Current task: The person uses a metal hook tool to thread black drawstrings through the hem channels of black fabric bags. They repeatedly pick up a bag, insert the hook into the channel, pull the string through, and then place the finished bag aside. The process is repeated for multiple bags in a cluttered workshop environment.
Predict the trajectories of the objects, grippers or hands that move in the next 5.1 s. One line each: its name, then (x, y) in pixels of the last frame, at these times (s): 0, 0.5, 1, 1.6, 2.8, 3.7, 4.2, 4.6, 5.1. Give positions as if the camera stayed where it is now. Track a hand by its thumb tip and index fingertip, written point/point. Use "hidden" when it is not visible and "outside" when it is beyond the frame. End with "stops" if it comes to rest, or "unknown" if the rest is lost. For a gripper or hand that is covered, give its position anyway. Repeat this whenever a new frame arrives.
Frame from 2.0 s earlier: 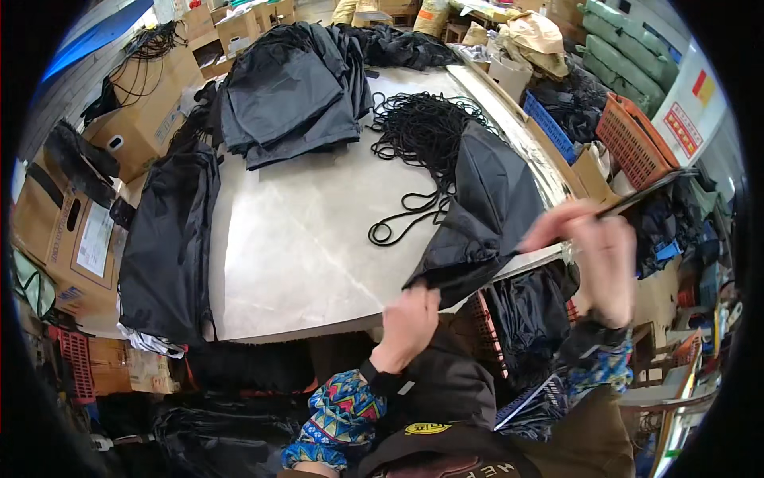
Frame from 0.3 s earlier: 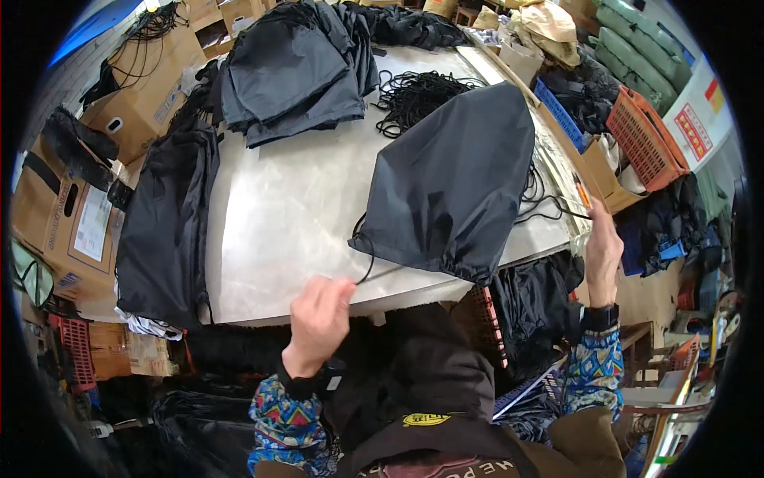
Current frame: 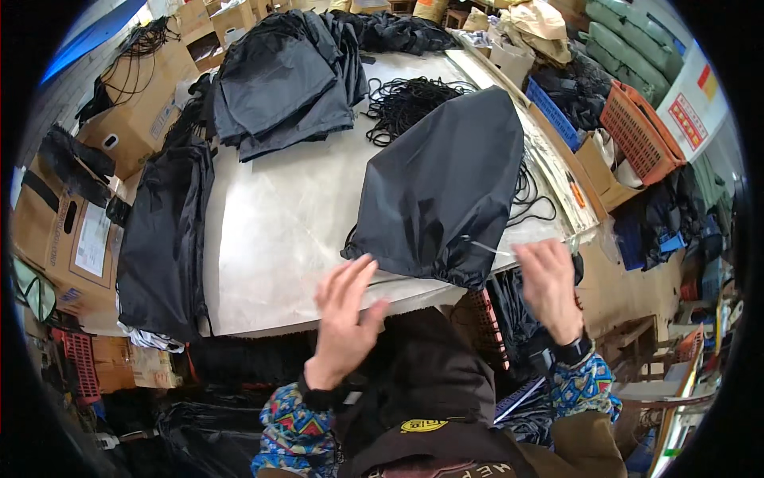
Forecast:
black fabric bag: (442, 191) (442, 191) (442, 191) (350, 194) (306, 203) (306, 203) (300, 229) (308, 209) (308, 209)
metal wire hook tool: (507, 253) (479, 245) (462, 249) (446, 253) (457, 196) (451, 234) (501, 240) (491, 269) (471, 314)
black drawstring cord: (388, 281) (384, 289) (336, 278) hidden (224, 275) stops
black drawstring cord: hidden hidden hidden hidden (404, 223) (418, 265) (418, 230) (424, 227) (441, 315)
left hand: (384, 300)/(373, 265) (430, 300)/(443, 304) (332, 289)/(320, 248) (263, 267)/(260, 250) (282, 278)/(295, 240) (374, 295)/(368, 287) (332, 312)/(318, 279) (374, 300)/(380, 262) (410, 338)/(414, 329)
right hand: (531, 258)/(522, 244) (490, 268)/(474, 266) (513, 260)/(518, 228) (455, 270)/(459, 247) (465, 209)/(462, 201) (463, 239)/(464, 237) (503, 238)/(497, 227) (544, 273)/(547, 271) (484, 296)/(477, 289)

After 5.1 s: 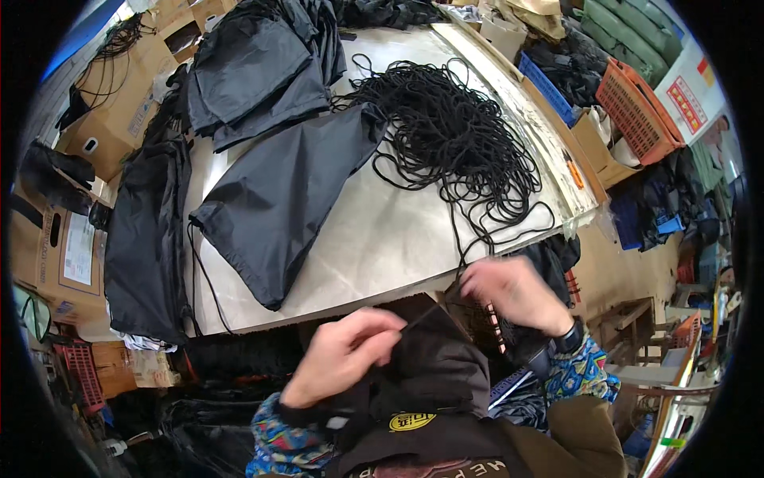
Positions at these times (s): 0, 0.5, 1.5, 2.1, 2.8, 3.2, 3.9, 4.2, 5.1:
black fabric bag: (286, 197) (286, 197) (286, 197) (286, 197) (286, 197) (286, 197) (298, 190) (316, 206) (307, 212)
metal wire hook tool: (460, 310) (429, 370) (446, 347) (403, 333) (389, 334) (408, 386) (399, 294) (367, 283) (440, 322)
black drawstring cord: (427, 311) (388, 337) (344, 300) (359, 319) (354, 325) (352, 359) (380, 276) (344, 264) (373, 291)
left hand: (394, 337)/(399, 326) (378, 340)/(389, 333) (347, 306)/(362, 297) (357, 325)/(362, 317) (346, 324)/(354, 311) (330, 304)/(331, 295) (303, 281)/(303, 291) (340, 285)/(343, 303) (338, 284)/(346, 292)
right hand: (474, 289)/(468, 280) (399, 344)/(389, 331) (422, 365)/(423, 371) (418, 344)/(405, 349) (411, 340)/(398, 332) (433, 392)/(419, 389) (399, 311)/(395, 307) (366, 301)/(370, 286) (398, 317)/(400, 313)

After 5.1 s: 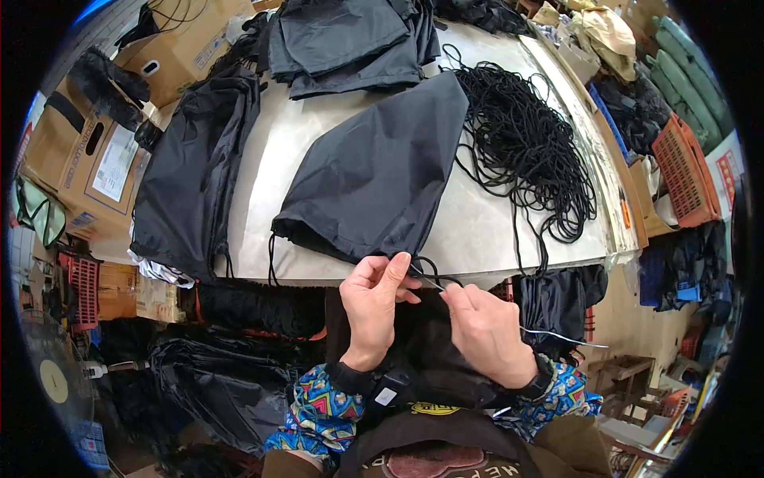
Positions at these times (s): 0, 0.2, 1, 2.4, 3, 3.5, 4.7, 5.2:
black fabric bag: (376, 179) (379, 179) (423, 172) (391, 192) (408, 196) (408, 174) (401, 175) (429, 170)
metal wire hook tool: (489, 314) (507, 320) (479, 290) (506, 259) (467, 240) (477, 256) (491, 299) (460, 292)
black drawstring cord: (432, 270) (438, 274) hidden (345, 277) (471, 269) (472, 240) (452, 283) (467, 292)
left hand: (402, 255)/(405, 266) (406, 257)/(409, 272) (438, 260)/(449, 284) (338, 225)/(326, 242) (367, 343)/(362, 336) (390, 256)/(402, 268) (438, 272)/(438, 279) (401, 247)/(411, 276)
right hand: (450, 301)/(453, 297) (439, 298)/(436, 281) (493, 296)/(491, 286) (508, 268)/(495, 265) (457, 212)/(446, 208) (476, 262)/(460, 257) (483, 303)/(475, 285) (473, 305)/(471, 297)

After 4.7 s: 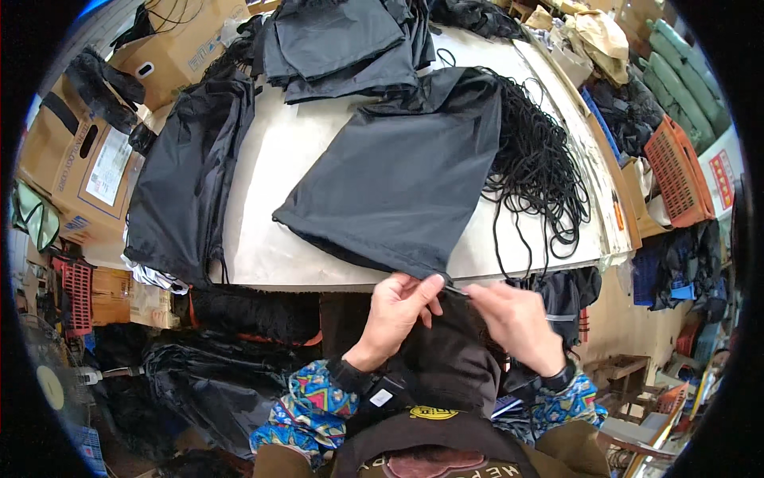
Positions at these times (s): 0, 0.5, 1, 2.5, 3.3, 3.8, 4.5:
black fabric bag: (400, 179) (427, 175) (427, 185) (469, 198) (407, 160) (351, 177) (352, 168)
metal wire hook tool: (489, 302) (459, 296) (451, 304) (670, 223) (602, 250) (652, 240) hidden
black drawstring cord: (451, 287) (466, 294) hidden (599, 239) (369, 184) (451, 217) (414, 278)
left hand: (438, 276)/(438, 283) (401, 251)/(411, 280) (392, 249)/(401, 260) (376, 269)/(364, 268) (290, 180)/(315, 179) (250, 224)/(263, 222) (298, 237)/(286, 240)
right hand: (481, 306)/(474, 289) (472, 308)/(470, 300) (463, 313)/(454, 321) (668, 234)/(661, 211) (605, 260)/(602, 247) (648, 248)/(650, 240) (557, 262)/(568, 236)

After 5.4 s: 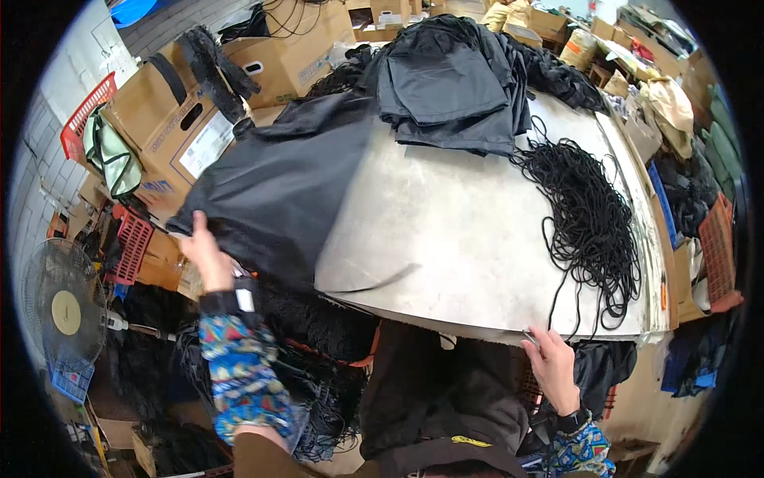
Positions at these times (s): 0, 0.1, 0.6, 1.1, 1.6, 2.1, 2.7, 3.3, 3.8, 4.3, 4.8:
black fabric bag: (281, 191) (266, 184) (302, 181) (296, 188) stops
metal wire hook tool: (531, 338) (528, 340) (570, 323) (581, 315) (593, 306) (550, 373) (565, 347) (508, 347) (502, 351) (520, 347) (520, 345)
black drawstring cord: (364, 287) (305, 279) (305, 279) hidden hidden hidden hidden hidden hidden hidden hidden
black drawstring cord: (555, 301) (555, 301) (554, 310) (522, 307) (511, 316) (475, 325) (462, 293) (482, 335) (488, 335) (500, 333) (502, 336)
left hand: (198, 207)/(195, 208) (205, 216)/(195, 218) (281, 222)/(271, 209) (494, 322)/(507, 330) (356, 281)/(377, 275) (448, 277)/(466, 274) (467, 301)/(478, 295) (482, 337)/(488, 334) (490, 337)/(497, 335) (507, 326)/(513, 316) (501, 337)/(506, 317)
right hand: (527, 346)/(534, 328) (524, 349)/(530, 332) (568, 327)/(573, 325) (494, 352)/(499, 350) (585, 314)/(594, 303) (539, 388)/(539, 386) (544, 363)/(535, 360) (507, 361)/(500, 352) (510, 369)/(509, 347) (522, 364)/(525, 344) (527, 364)/(529, 343)

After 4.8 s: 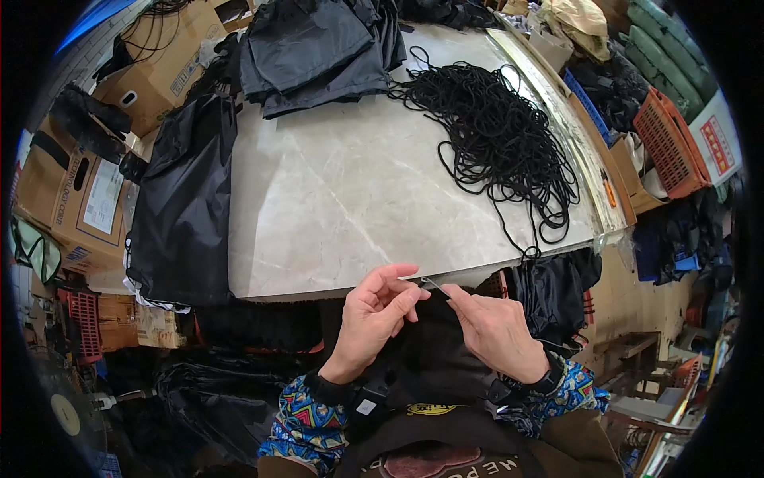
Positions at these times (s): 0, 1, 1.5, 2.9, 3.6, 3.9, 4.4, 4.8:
black fabric bag: (310, 43) (310, 43) (310, 43) (402, 135) (380, 163) (387, 160) stops
metal wire hook tool: (443, 292) (434, 299) (446, 295) (499, 243) (455, 271) (432, 258) (490, 305) (507, 311)
black drawstring cord: (424, 286) (418, 289) (428, 283) (491, 232) (444, 259) (424, 248) (433, 273) (434, 273)
left hand: (414, 291)/(415, 267) (409, 281)/(415, 278) (419, 274)/(427, 272) (373, 235)/(379, 233) (387, 257)/(387, 272) (412, 271)/(412, 269) (401, 257)/(407, 265) (410, 264)/(413, 271)
right hand: (460, 310)/(451, 287) (460, 317)/(442, 290) (465, 312)/(449, 283) (496, 255)/(488, 236) (450, 282)/(445, 271) (421, 283)/(429, 262) (443, 291)/(449, 288) (445, 295)/(445, 290)

